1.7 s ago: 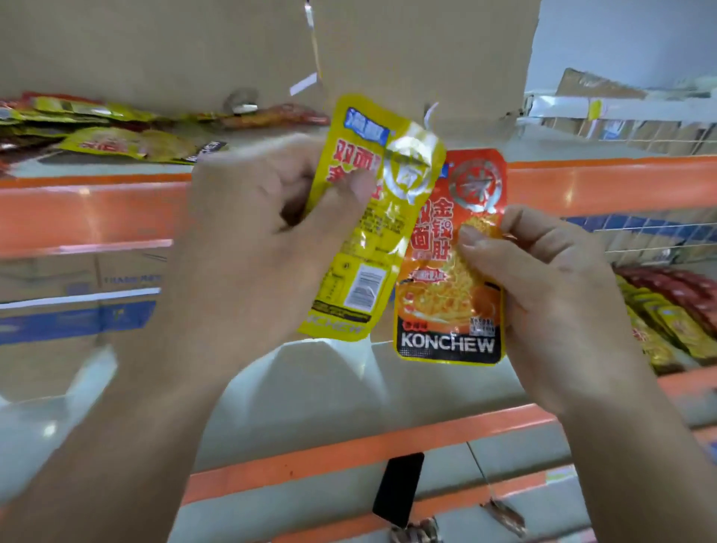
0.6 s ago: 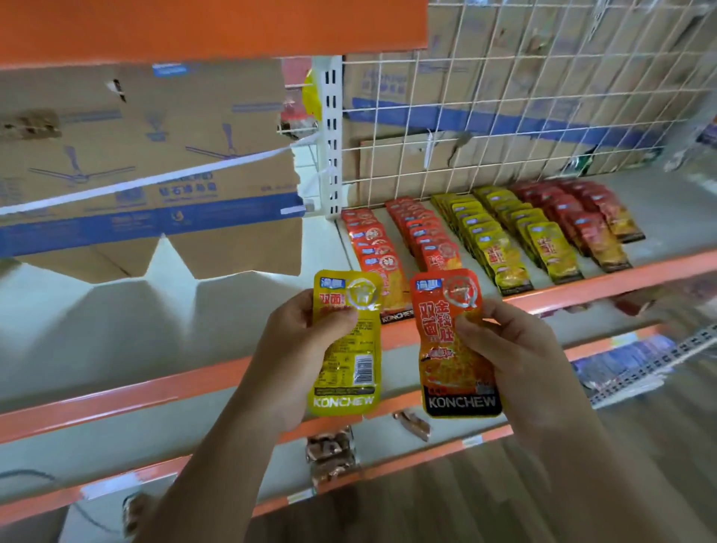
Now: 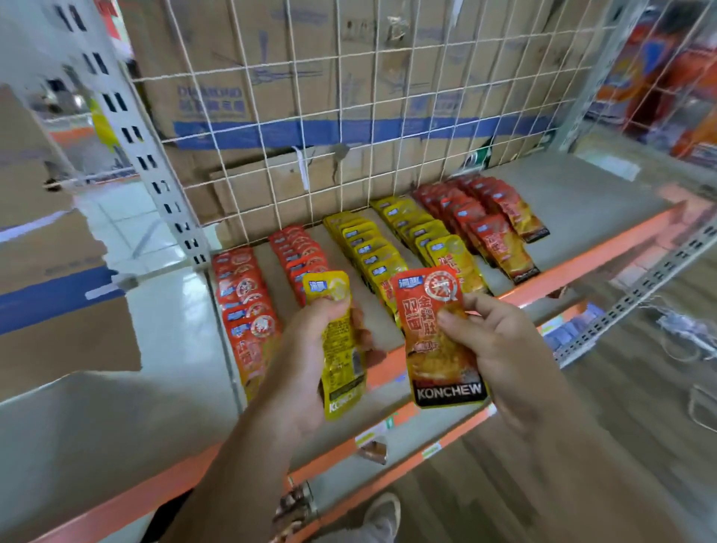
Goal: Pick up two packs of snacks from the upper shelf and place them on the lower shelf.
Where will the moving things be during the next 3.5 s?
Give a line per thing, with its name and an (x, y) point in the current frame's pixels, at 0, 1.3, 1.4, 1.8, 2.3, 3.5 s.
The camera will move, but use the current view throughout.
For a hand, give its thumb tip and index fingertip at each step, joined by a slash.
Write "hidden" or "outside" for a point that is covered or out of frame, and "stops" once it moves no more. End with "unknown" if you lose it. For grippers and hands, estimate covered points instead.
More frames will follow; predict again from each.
yellow snack pack: (338, 345) (524, 259) (525, 251) (522, 222) (519, 209) (517, 213)
red snack pack: (437, 338) (574, 240) (573, 236) (551, 217) (534, 217) (534, 219)
left hand: (344, 306)/(352, 325) (510, 236)/(514, 234) (512, 230)/(516, 228) (513, 201)/(512, 201) (507, 192)/(504, 188) (505, 197)/(499, 196)
right hand: (432, 314)/(426, 302) (560, 230)/(551, 227) (560, 228)/(554, 224) (541, 213)/(542, 207) (524, 214)/(526, 207) (525, 207)/(520, 198)

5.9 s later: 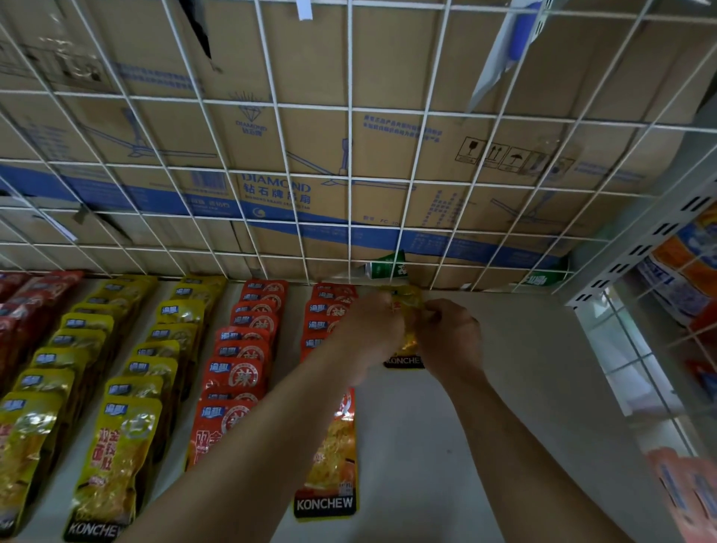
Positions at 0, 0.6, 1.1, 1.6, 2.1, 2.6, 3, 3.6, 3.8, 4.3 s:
red snack pack: (332, 453) (332, 453) (323, 442) (317, 438) stops
left hand: (390, 315)/(402, 318) (282, 381)/(288, 388) (300, 397)/(299, 415) (284, 386)/(289, 399) (79, 489)/(73, 446) outside unknown
right hand: (421, 310)/(417, 314) (360, 389)/(356, 406) (346, 393)/(350, 397) (348, 388)/(359, 382) (195, 420)/(221, 370) outside outside unknown

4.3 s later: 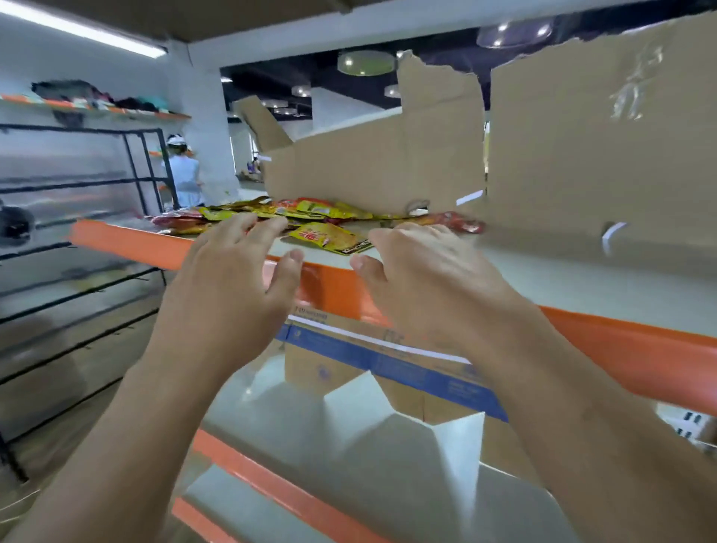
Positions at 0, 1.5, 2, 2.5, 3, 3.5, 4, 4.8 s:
red snack pack: hidden (279, 224) (321, 305) (389, 438) outside outside outside outside
yellow snack pack: (327, 237) (313, 213) (367, 316) (454, 486) outside outside outside outside
left hand: (297, 248)/(284, 218) (288, 214)/(279, 183) unknown
right hand: (353, 252)/(382, 271) (306, 213)/(319, 203) unknown

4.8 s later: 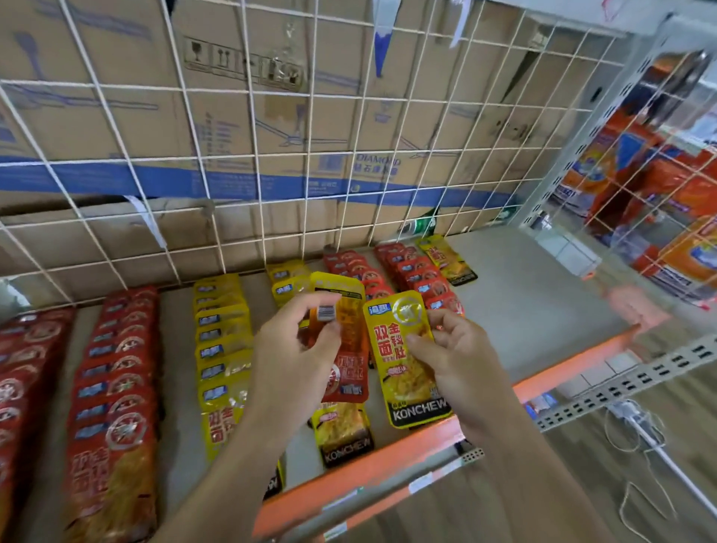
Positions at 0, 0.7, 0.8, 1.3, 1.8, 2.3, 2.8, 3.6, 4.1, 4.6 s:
red snack pack: (341, 338) (446, 306) (454, 303) (468, 293) (472, 270) (467, 268) (468, 269) (505, 235) (496, 261) (497, 294)
yellow snack pack: (404, 358) (472, 312) (480, 310) (478, 291) (459, 266) (448, 270) (449, 271) (453, 261) stops
left hand: (337, 320)/(348, 301) (425, 295)/(439, 281) (432, 292)/(442, 278) (447, 282)/(457, 265) (450, 261)/(461, 246) (447, 258)/(457, 244) (447, 260)/(455, 242) (481, 235)/(485, 242) (483, 262)/(469, 241) (474, 278)/(466, 266)
right hand: (404, 337)/(402, 326) (468, 298)/(464, 286) (474, 298)/(472, 286) (479, 280)/(474, 269) (459, 252)/(458, 246) (455, 250)/(455, 246) (459, 252)/(459, 250) (515, 228)/(492, 243) (495, 259)/(473, 250) (482, 283)/(484, 284)

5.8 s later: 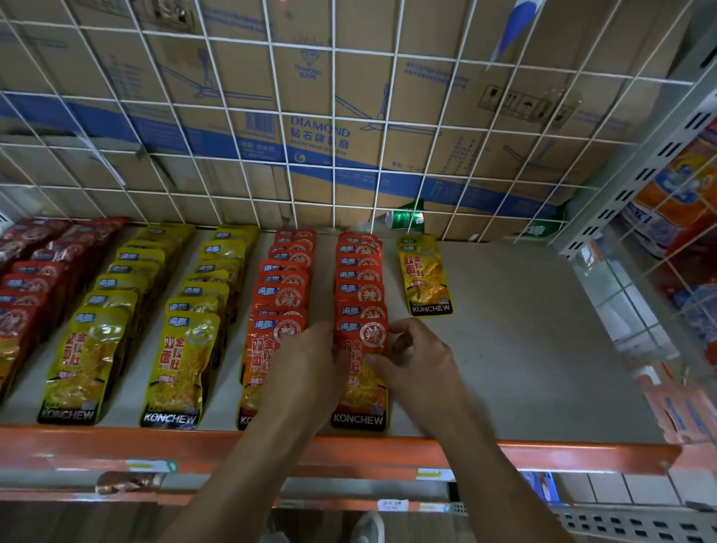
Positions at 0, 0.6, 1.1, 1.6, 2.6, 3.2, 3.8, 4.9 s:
left hand: (346, 335)/(339, 325) (346, 333)/(342, 331) (294, 332)/(284, 315) outside unknown
right hand: (367, 349)/(384, 327) (367, 345)/(376, 315) (349, 318)/(355, 279) (26, 411)/(34, 333) unknown

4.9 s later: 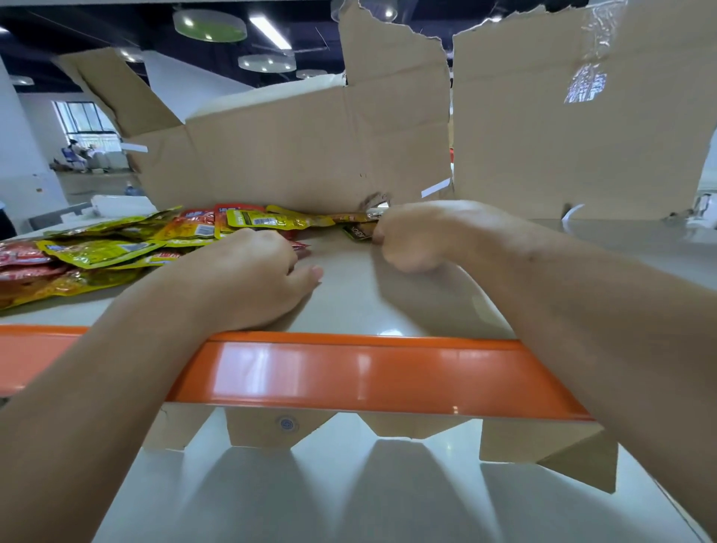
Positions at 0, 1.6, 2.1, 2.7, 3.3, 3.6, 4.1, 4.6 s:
red snack pack: (294, 245) hidden (320, 220) outside outside outside outside outside
red snack pack: (363, 232) (417, 280) (416, 260) outside outside outside outside outside
right hand: (401, 243)/(400, 255) (390, 261)/(416, 269) (412, 262)/(410, 249) outside outside outside outside outside

